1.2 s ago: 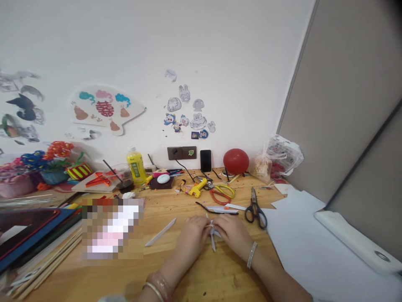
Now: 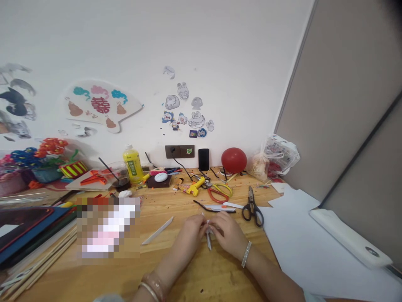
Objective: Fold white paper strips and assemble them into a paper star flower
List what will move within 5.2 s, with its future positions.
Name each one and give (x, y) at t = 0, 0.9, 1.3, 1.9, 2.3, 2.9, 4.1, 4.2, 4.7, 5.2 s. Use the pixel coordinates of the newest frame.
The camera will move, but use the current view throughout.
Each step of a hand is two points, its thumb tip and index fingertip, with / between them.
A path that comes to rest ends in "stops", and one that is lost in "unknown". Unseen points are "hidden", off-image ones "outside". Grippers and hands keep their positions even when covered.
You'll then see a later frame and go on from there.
white paper star flower: (209, 232) (208, 228) (208, 225) (208, 221) (208, 227) (208, 228) (208, 226) (208, 226) (207, 224) (209, 221)
short wooden stick: hidden hidden hidden hidden (208, 220) (215, 216) (216, 219) (216, 219) (218, 219) (221, 217)
left hand: (207, 225)/(207, 231) (205, 225)/(207, 227) (205, 225)/(207, 229) (207, 226)/(211, 227) (205, 225)/(204, 213) (204, 225)/(209, 222) (208, 230)/(212, 220) (207, 229)/(211, 220) (207, 225)/(212, 219) (207, 223)/(211, 213)
right hand: (210, 225)/(208, 228) (211, 224)/(208, 227) (211, 222)/(209, 228) (211, 223)/(208, 226) (213, 221)/(207, 215) (213, 221)/(212, 225) (212, 227)/(208, 223) (212, 226)/(207, 223) (214, 223)/(207, 221) (215, 218)/(211, 219)

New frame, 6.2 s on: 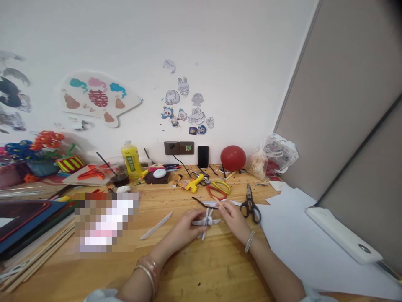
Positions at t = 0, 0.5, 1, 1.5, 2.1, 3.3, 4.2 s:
white paper star flower: (207, 221) (199, 203) (206, 202) (205, 233) (208, 235) (206, 229) (208, 223)
short wooden stick: (223, 207) (227, 199) (226, 214) (218, 216) (223, 214) (223, 206) (242, 227)
left hand: (205, 228)/(209, 214) (190, 208)/(191, 210) (197, 215)/(200, 212) (204, 220)/(206, 220) (212, 224)/(208, 220) (209, 219)/(206, 218) (208, 220)/(209, 218)
right hand: (219, 207)/(216, 209) (225, 205)/(222, 204) (211, 212)/(208, 206) (213, 215)/(208, 220) (211, 219)/(210, 217) (219, 211)/(217, 208) (210, 218)/(206, 213)

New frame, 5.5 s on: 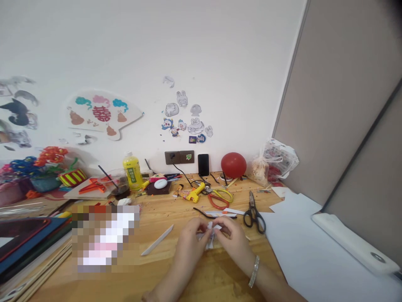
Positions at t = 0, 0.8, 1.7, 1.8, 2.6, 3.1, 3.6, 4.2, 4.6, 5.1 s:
white paper star flower: (210, 235) (213, 237) (215, 242) (215, 241) (213, 238) (210, 237) (206, 235) (204, 241) (202, 238) (201, 237)
left hand: (209, 229)/(210, 232) (213, 231)/(211, 234) (214, 236)/(214, 241) (213, 234)/(213, 241) (212, 233)/(212, 239) (211, 231)/(207, 240) (205, 225)/(206, 222) (204, 226)/(201, 228) (203, 225)/(201, 227) (202, 222)/(199, 225)
right hand: (216, 230)/(212, 226) (215, 230)/(215, 227) (218, 235)/(217, 235) (217, 234)/(217, 235) (215, 232)/(212, 231) (210, 234)/(212, 231) (208, 230)/(210, 230) (206, 234)/(211, 230) (206, 235)/(206, 229) (207, 231)/(207, 233)

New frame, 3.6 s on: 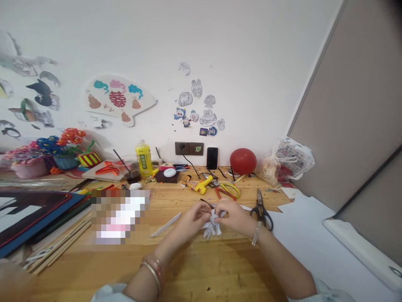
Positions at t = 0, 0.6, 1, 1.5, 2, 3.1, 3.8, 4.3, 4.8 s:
left hand: (213, 216)/(213, 213) (212, 216)/(208, 218) (211, 215)/(208, 217) stops
right hand: (214, 221)/(217, 221) (212, 225)/(217, 221) (212, 225)/(212, 220) (214, 222)/(214, 224) (210, 222)/(215, 225) (211, 221)/(210, 221) (212, 217)/(209, 222) (211, 220)/(211, 225) (211, 220)/(207, 223)

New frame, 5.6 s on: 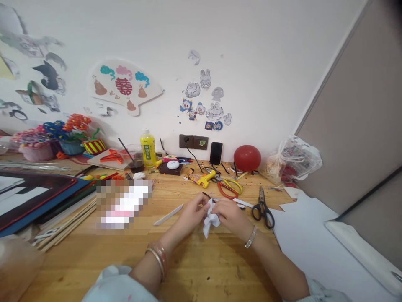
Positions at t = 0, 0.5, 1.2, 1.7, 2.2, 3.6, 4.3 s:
left hand: (211, 204)/(209, 207) (212, 204)/(208, 207) (211, 203)/(207, 206) (212, 203)/(208, 206) (214, 204)/(210, 207) (211, 200)/(206, 203) (214, 207)/(213, 198)
right hand: (214, 211)/(211, 218) (214, 211)/(211, 218) (216, 210)/(212, 214) (219, 210)/(213, 212) (215, 214)/(216, 215) (215, 209)/(212, 210) (217, 206)/(214, 208)

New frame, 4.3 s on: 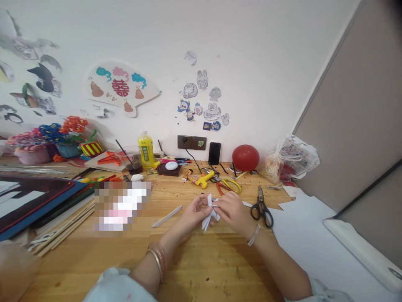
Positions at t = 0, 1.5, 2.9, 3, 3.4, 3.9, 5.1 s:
white paper star flower: (210, 211) (208, 218) (207, 219) (208, 219) (207, 218) stops
left hand: (213, 208)/(212, 199) (207, 200)/(208, 205) (209, 201)/(207, 206) (209, 200)/(206, 206) stops
right hand: (215, 207)/(213, 208) (211, 212)/(208, 213) (210, 214)/(210, 218) (210, 213)/(210, 219) (211, 214)/(209, 220) (211, 213)/(210, 219) (211, 210)/(208, 214)

